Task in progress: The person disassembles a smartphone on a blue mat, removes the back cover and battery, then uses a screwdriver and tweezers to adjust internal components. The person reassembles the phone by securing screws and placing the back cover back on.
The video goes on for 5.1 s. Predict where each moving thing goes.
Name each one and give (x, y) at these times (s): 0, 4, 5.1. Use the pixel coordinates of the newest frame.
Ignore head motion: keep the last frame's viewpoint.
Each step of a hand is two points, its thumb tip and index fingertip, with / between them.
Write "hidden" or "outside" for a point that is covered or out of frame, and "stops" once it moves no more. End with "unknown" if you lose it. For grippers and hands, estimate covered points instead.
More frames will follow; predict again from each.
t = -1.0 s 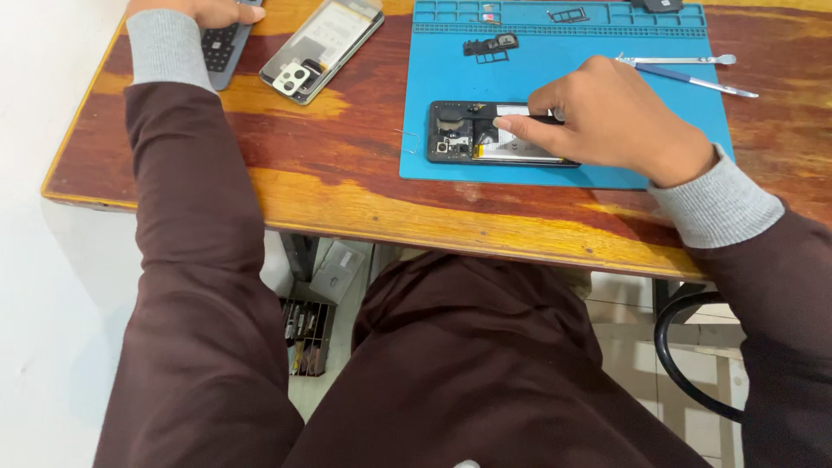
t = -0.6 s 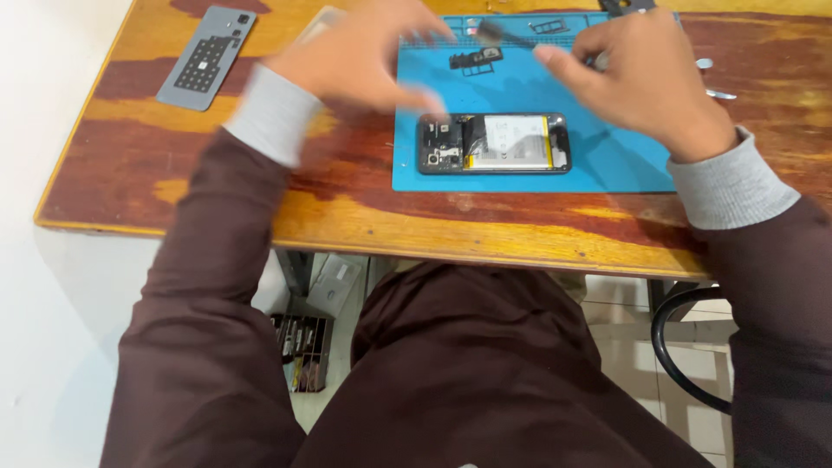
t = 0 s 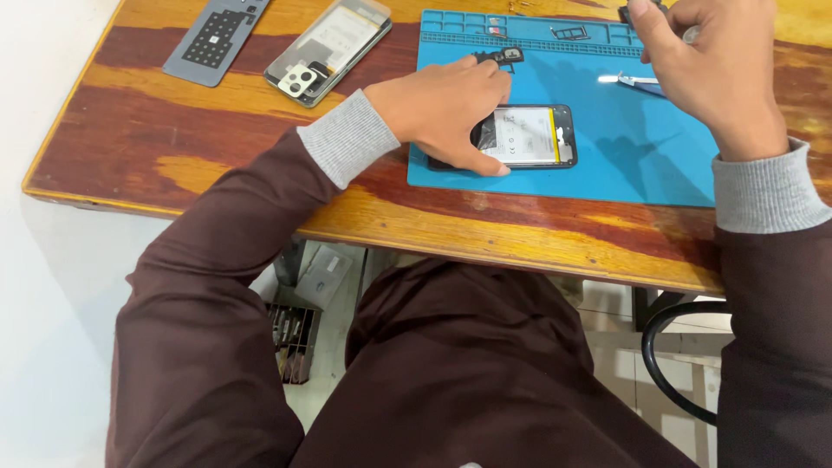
black smartphone: (507, 137) (606, 36) (492, 79)
dark phone back cover with gray inner side: (214, 35) outside hidden
black cleaning brush: (657, 8) (579, 120) (579, 120)
silver precision screwdriver: (692, 35) (646, 90) (656, 109)
left hand: (499, 172)/(489, 101) outside outside
right hand: (634, 8)/(652, 43) (637, 11)/(639, 16) (486, 149)/(521, 91)

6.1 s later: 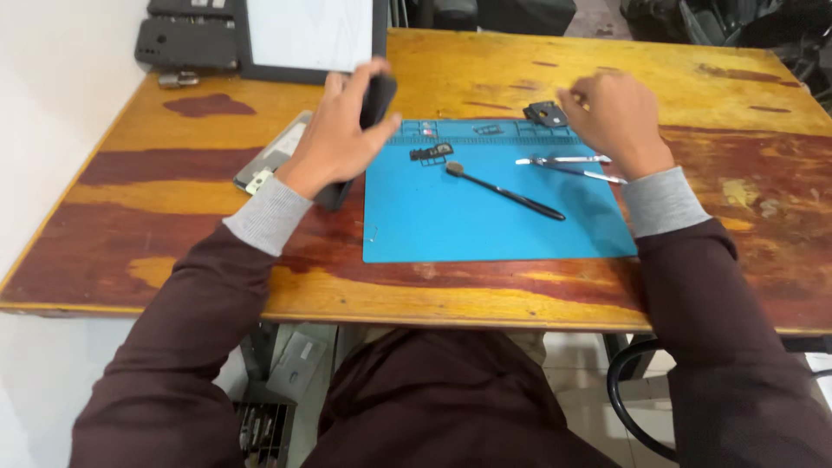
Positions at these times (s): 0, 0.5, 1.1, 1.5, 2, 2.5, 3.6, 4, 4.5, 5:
black smartphone: (369, 114) (351, 168) (349, 185) (328, 197) (327, 176) stops
opened smartphone with pale green frame: (270, 159) (270, 159) (270, 159) (270, 159) (277, 152) (282, 146) (266, 100) (414, 172) (425, 192) (424, 191)
translucent phone back cover: (277, 151) (277, 151) (277, 151) (277, 151) (277, 142) (277, 136) (274, 92) (444, 164) (432, 182) (337, 90)
white square camera lens cover: (260, 182) (260, 182) (260, 182) (260, 182) (264, 173) (267, 166) hidden hidden hidden (376, 197)
silver precision screwdriver: hidden hidden (628, 131) hidden hidden hidden hidden hidden (508, 159) (510, 162)
left hand: (393, 115)/(383, 59) (384, 156)/(355, 112) (384, 148)/(353, 118) (380, 142)/(354, 121) (341, 102)/(289, 71) (311, 140)/(273, 125) (284, 117)/(222, 78) (396, 211)/(390, 160) (407, 226)/(432, 166) (358, 113)/(311, 87)
right hand: (558, 91)/(573, 96) (568, 101)/(573, 100) (591, 128)/(594, 111) (595, 141)/(619, 148) (588, 140)/(616, 152) (587, 137)/(608, 148) (587, 138)/(611, 141) (519, 123)/(543, 116) (496, 171)/(493, 163) (496, 165)/(498, 154)

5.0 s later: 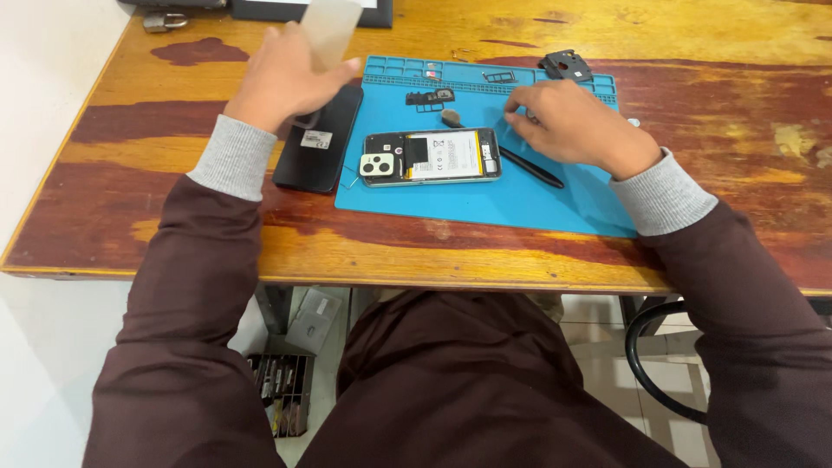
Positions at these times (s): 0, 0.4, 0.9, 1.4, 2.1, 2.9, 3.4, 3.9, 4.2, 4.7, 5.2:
translucent phone back cover: (328, 36) (333, 69) (327, 79) stops
white square camera lens cover: (377, 164) (377, 164) (381, 167) (360, 130) (383, 116) hidden hidden hidden hidden hidden hidden
black cleaning brush: (507, 153) (507, 153) (518, 117) (510, 129) (473, 131) (592, 99) (583, 99) (512, 90) stops
silver precision screwdriver: (530, 120) (560, 123) stops
flat metal pry tool: (632, 122) (632, 122) (632, 122) (632, 122) (632, 122) (632, 122) (632, 122) (571, 98) (585, 70) (532, 49) (525, 54)
left hand: (355, 66)/(300, 37) (374, 98)/(328, 36) (380, 190)/(379, 157) (365, 153)/(364, 117) (384, 131)/(385, 108) (427, 190)/(410, 130) (424, 188)/(414, 127) (428, 189)/(435, 114) (440, 177)/(435, 118) (453, 155)/(425, 120) (458, 157)/(425, 126)
right hand: (511, 124)/(513, 111) (513, 157)/(519, 121) (524, 131)/(529, 110) (523, 137)/(506, 123) (484, 139)/(472, 124) (585, 113)/(584, 99) (586, 129)/(590, 116) (580, 122)/(580, 107) (578, 86)/(583, 76) (534, 67)/(532, 88) (518, 67)/(522, 66)

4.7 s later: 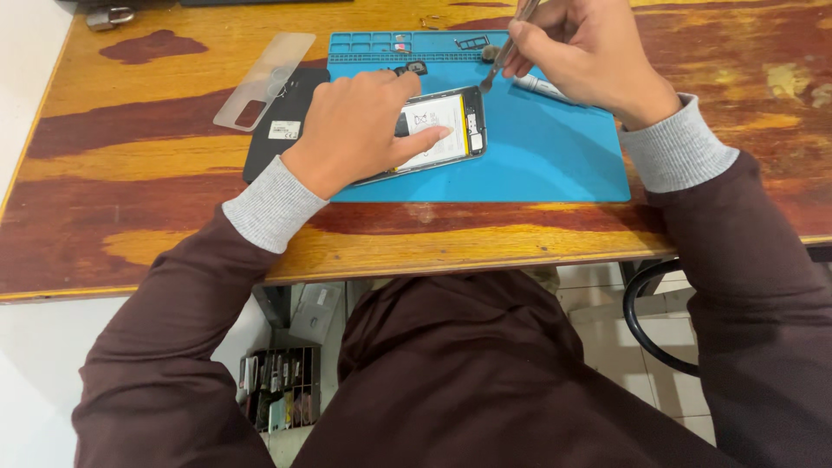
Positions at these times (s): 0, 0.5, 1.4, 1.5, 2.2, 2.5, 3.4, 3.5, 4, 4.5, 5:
flat metal pry tool: (512, 36) (505, 40) (457, 38) (461, 29) (467, 50) (497, 83) (486, 122) (478, 131) (403, 156) (351, 176) (330, 191)
left hand: (440, 135)/(405, 99) (446, 138)/(407, 106) (445, 139)/(402, 114) (444, 136)/(403, 111) (446, 137)/(402, 107) (447, 137)/(413, 104) (435, 147)/(405, 83) (437, 145)/(408, 87) (425, 133)/(412, 98) (425, 137)/(408, 109) (424, 138)/(407, 107)
right hand: (521, 27)/(521, 52) (504, 29)/(508, 27) (471, 54)/(475, 23) (471, 47)/(478, 17) (473, 86)/(470, 56) (501, 94)/(498, 82) (536, 125)/(543, 111) (540, 125)/(548, 115) (485, 150)/(488, 142) (462, 154)/(449, 150) (429, 172)/(432, 167)

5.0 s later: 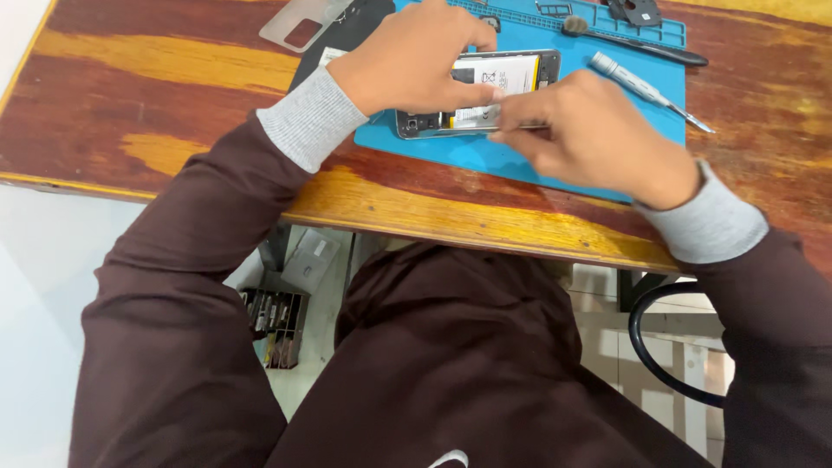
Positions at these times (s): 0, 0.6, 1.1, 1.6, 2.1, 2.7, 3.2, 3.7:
opened smartphone with pale green frame: (476, 94) (482, 97) (570, 3) (556, 2) (502, 18) (444, 11) outside (445, 21)
flat metal pry tool: (491, 130) (558, 26) (581, 8) outside outside (527, 24) (524, 31) (512, 35)
left hand: (491, 100)/(478, 61) (498, 113)/(502, 4) outside (550, 45)/outside outside outside outside (476, 1)/outside
right hand: (497, 138)/(501, 133) (551, 85)/(569, 53) outside/(599, 12) outside/(582, 45) (541, 47)/(540, 89) (543, 45)/(536, 63) (535, 59)/(544, 64) (531, 78)/(544, 67)

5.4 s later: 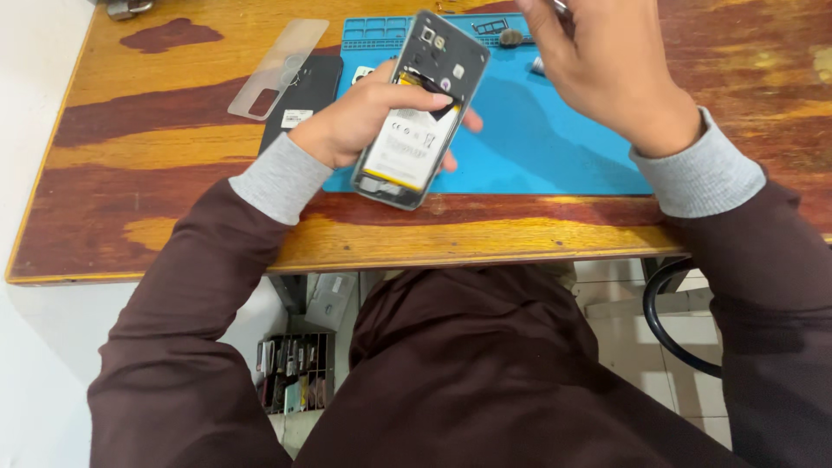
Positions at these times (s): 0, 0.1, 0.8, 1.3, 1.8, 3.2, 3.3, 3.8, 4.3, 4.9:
opened smartphone with pale green frame: (420, 110) (408, 132) (386, 142) (387, 143) (382, 144) (364, 184) (364, 181) stops
flat metal pry tool: (559, 8) (564, 12) (522, 39) (493, 56) (486, 66) (451, 93) stops
left hand: (441, 102)/(464, 87) (436, 117)/(453, 112) (424, 110)/(429, 132) (429, 129)/(429, 139) (425, 119)/(421, 146) (415, 179)/(401, 162) (416, 177)/(404, 159) (419, 176)/(404, 170) (419, 176)/(402, 166) (419, 175)/(392, 167)
right hand: (523, 1)/(530, 1) outside/(532, 3) (571, 17)/(525, 14) (514, 28)/(491, 37) (504, 38)/(494, 48) (445, 81)/(456, 90) (442, 83)/(453, 91) (442, 80)/(453, 86) (441, 74)/(443, 77) (442, 74)/(446, 73)

